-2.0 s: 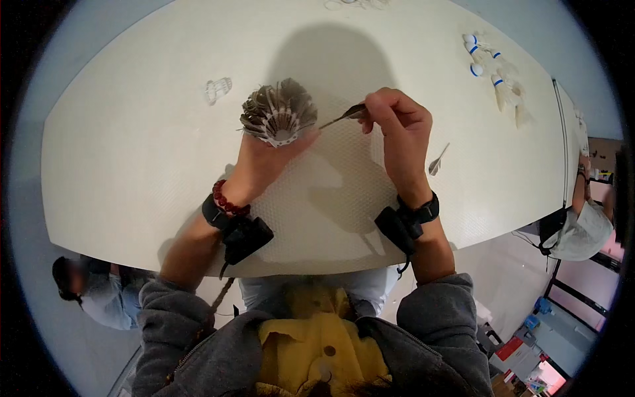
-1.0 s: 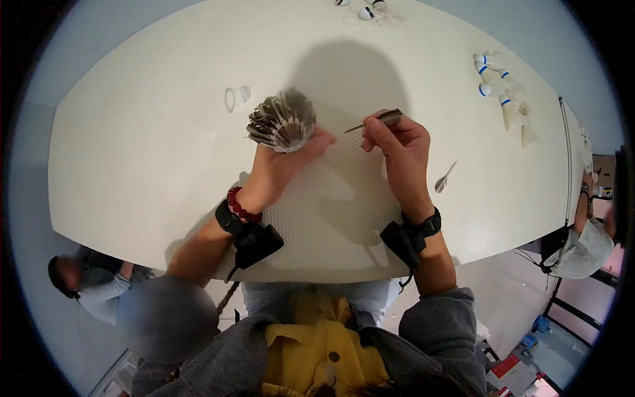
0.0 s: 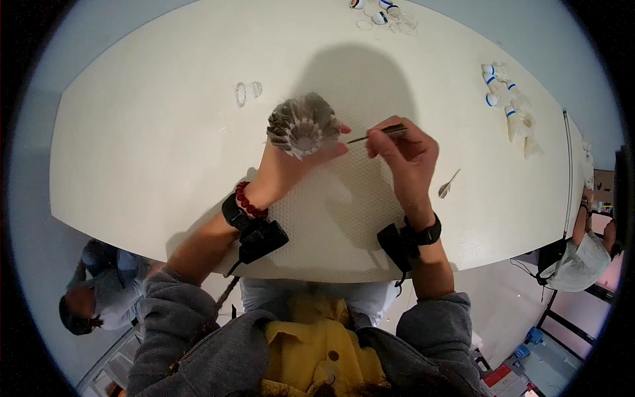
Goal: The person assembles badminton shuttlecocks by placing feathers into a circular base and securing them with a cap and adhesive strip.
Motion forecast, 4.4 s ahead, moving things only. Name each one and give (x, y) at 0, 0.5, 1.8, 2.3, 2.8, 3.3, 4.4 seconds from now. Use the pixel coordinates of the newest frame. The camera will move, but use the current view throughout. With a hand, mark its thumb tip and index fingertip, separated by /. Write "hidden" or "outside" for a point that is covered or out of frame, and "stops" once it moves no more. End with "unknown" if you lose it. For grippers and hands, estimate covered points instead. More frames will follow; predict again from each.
brown feather shuttlecock assembly: (303, 126) (307, 136) (300, 130) (301, 130) (312, 144) (320, 151) (305, 140)
dark brown feather: (383, 133) (367, 144) (370, 139) (371, 136) (373, 150) (378, 159) (366, 152)
left hand: (324, 134)/(334, 128) (331, 155)/(328, 128) (337, 156)/(331, 137) (330, 147)/(330, 132) (330, 168)/(331, 139) (335, 168)/(336, 146) (330, 156)/(329, 151)
right hand: (376, 135)/(374, 131) (349, 150)/(349, 145) (349, 154)/(348, 142) (440, 115)/(435, 107) (354, 156)/(356, 151) (364, 165)/(368, 158) (356, 157)/(353, 152)

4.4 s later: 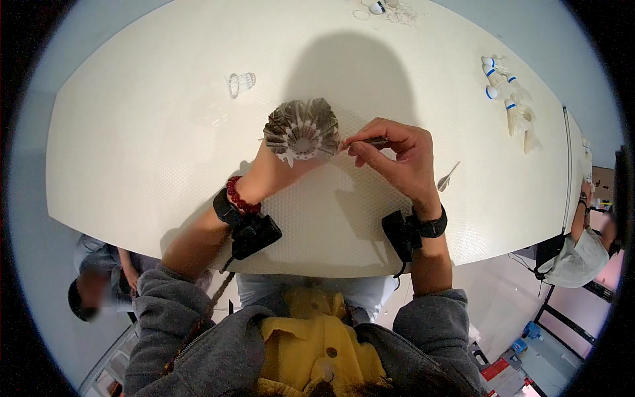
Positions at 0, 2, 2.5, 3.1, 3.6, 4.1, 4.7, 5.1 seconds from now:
brown feather shuttlecock assembly: (302, 131) (302, 124) (335, 123) (339, 139) (342, 140) (349, 146) (343, 142) (339, 141)
dark brown feather: (365, 143) (377, 137) (391, 118) (380, 133) (385, 130) (375, 135) (366, 129) (361, 127)
left hand: (327, 147)/(326, 142) (334, 142)/(327, 141) (332, 154)/(342, 115) (331, 149)/(339, 121) (332, 145)/(342, 118) (335, 150)/(345, 120) (334, 151)/(340, 128) (330, 148)/(340, 123)
right hand: (354, 148)/(351, 143) (360, 144)/(359, 137) (381, 117)/(377, 117) (367, 133)/(369, 132) (370, 130)/(374, 132) (358, 138)/(360, 130) (375, 133)/(381, 136) (373, 132)/(380, 138)

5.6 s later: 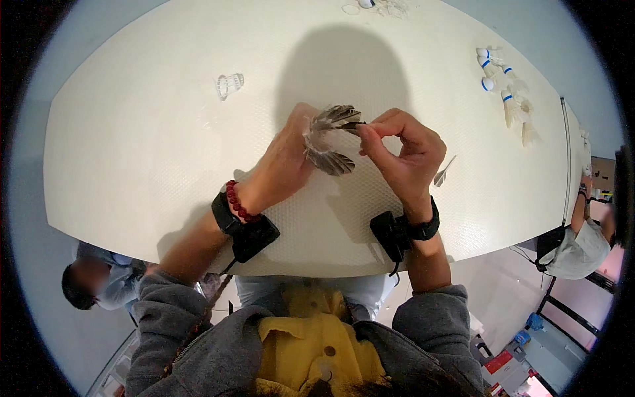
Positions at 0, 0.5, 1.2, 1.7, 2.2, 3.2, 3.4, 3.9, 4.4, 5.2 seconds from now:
brown feather shuttlecock assembly: (328, 139) (331, 145) (331, 145) (334, 149) (332, 113) (329, 96) (313, 99) (299, 111) (286, 110) (295, 116)
gray-brown feather: (443, 174) (443, 174) (443, 174) (443, 174) (440, 180) (434, 190) (398, 138) (356, 127) (354, 122) (356, 119)
left hand: (322, 146)/(331, 123) (325, 149)/(331, 128) (325, 151)/(327, 128) (326, 157)/(332, 133) (332, 149)/(337, 125) (335, 129)/(332, 97) (330, 130)/(331, 112) (319, 130)/(317, 110) (320, 127)/(311, 113) (315, 133)/(311, 113)
right hand: (360, 131)/(369, 136) (363, 133)/(375, 138) (356, 136)/(369, 142) (362, 132)/(366, 142) (466, 98)/(457, 95) (431, 184)/(432, 172) (387, 131)/(387, 117) (345, 125)/(348, 114) (346, 129)/(345, 119) (357, 113)/(347, 117)

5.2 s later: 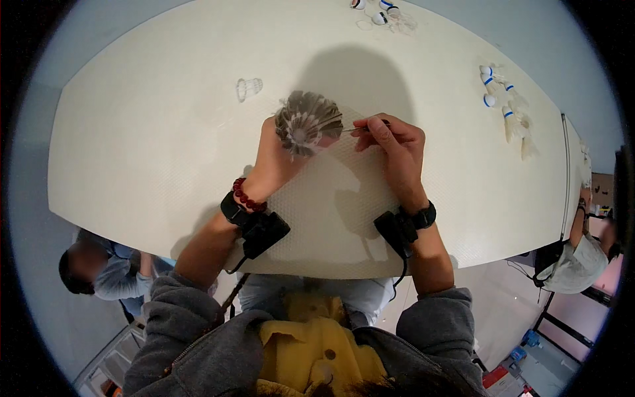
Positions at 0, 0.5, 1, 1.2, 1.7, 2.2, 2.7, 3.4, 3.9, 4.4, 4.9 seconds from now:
brown feather shuttlecock assembly: (309, 123) (314, 118) (316, 123) (307, 119) (336, 134) (312, 126) (297, 108) (321, 138) (337, 143) (344, 149) (344, 153)
gray-brown feather: (367, 127) (363, 128) (368, 129) (362, 123) (371, 129) (394, 126) (394, 129) (396, 123) (380, 135) (376, 139) (375, 139)
left hand: (327, 140)/(324, 121) (335, 138)/(330, 119) (320, 128)/(326, 116) (324, 130)/(326, 113) (329, 143)/(332, 128) (325, 139)/(329, 121) (324, 133)/(323, 117) (331, 148)/(327, 114) (331, 150)/(338, 112) (329, 150)/(341, 119) (333, 154)/(345, 127)
right hand: (367, 124)/(357, 127) (374, 122)/(365, 125) (391, 117)/(379, 120) (398, 112)/(388, 106) (358, 132)/(357, 131) (381, 126)/(378, 124) (376, 129)/(375, 129) (390, 125)/(386, 121) (379, 136)/(382, 133) (376, 138)/(381, 138) (369, 139)/(378, 143)

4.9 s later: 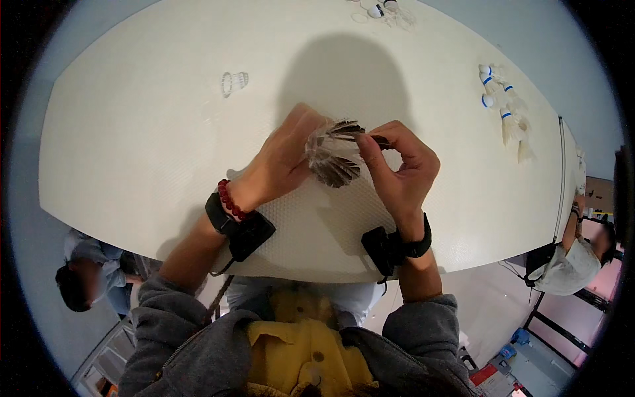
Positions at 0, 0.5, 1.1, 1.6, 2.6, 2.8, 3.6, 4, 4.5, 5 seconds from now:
brown feather shuttlecock assembly: (331, 153) (329, 160) (324, 155) (326, 158) (326, 163) (328, 158) (327, 141) (337, 120) (292, 109) (310, 129)
gray-brown feather: (365, 140) (358, 146) (350, 141) (350, 145) (347, 149) (351, 147) hidden hidden hidden hidden
left hand: (320, 153)/(333, 125) (319, 165)/(332, 135) (312, 160)/(328, 129) (322, 160)/(334, 132) (325, 174)/(334, 144) (322, 170)/(333, 141) (326, 164)/(337, 132) (335, 142)/(335, 120) (317, 125)/(315, 108) (326, 147)/(329, 132)
right hand: (359, 139)/(368, 144) (348, 148)/(358, 146) (364, 146)/(374, 151) (365, 149)/(377, 156) (359, 154)/(365, 160) (362, 150)/(369, 155) (360, 141)/(364, 149) (365, 129)/(368, 134) (379, 42)/(374, 29) (378, 84)/(371, 59)

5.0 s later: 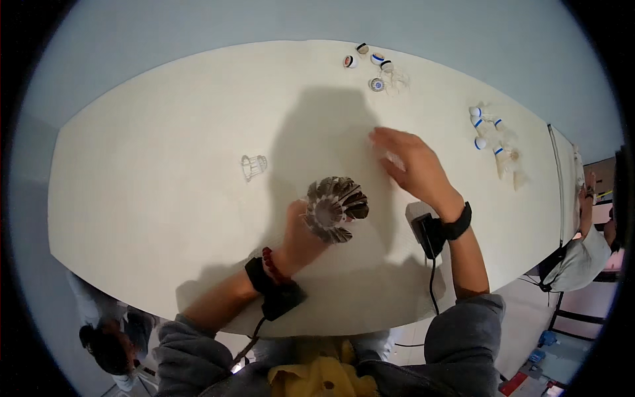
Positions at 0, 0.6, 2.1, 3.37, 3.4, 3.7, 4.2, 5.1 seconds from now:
brown feather shuttlecock assembly: (334, 208) (332, 205) (312, 175) (310, 250) (308, 250) (295, 246) (296, 231) (239, 197)
thin white thread bundle: (398, 80) (388, 94) (366, 209) (352, 239) (350, 237) (339, 233) (358, 233) (347, 207)
left hand: (349, 223)/(351, 210) (346, 218)/(347, 205) (341, 192)/(335, 187) (317, 247)/(321, 235) (315, 246)/(319, 233) (299, 244)/(302, 231) (288, 233)/(294, 217) (261, 187)/(263, 174)
right hand: (387, 155)/(379, 132) (378, 141)/(382, 108) (389, 199)/(391, 181) (362, 239)/(362, 237) (362, 239)/(362, 237) (348, 238)/(348, 230) (366, 229)/(363, 223) (364, 208)/(359, 199)

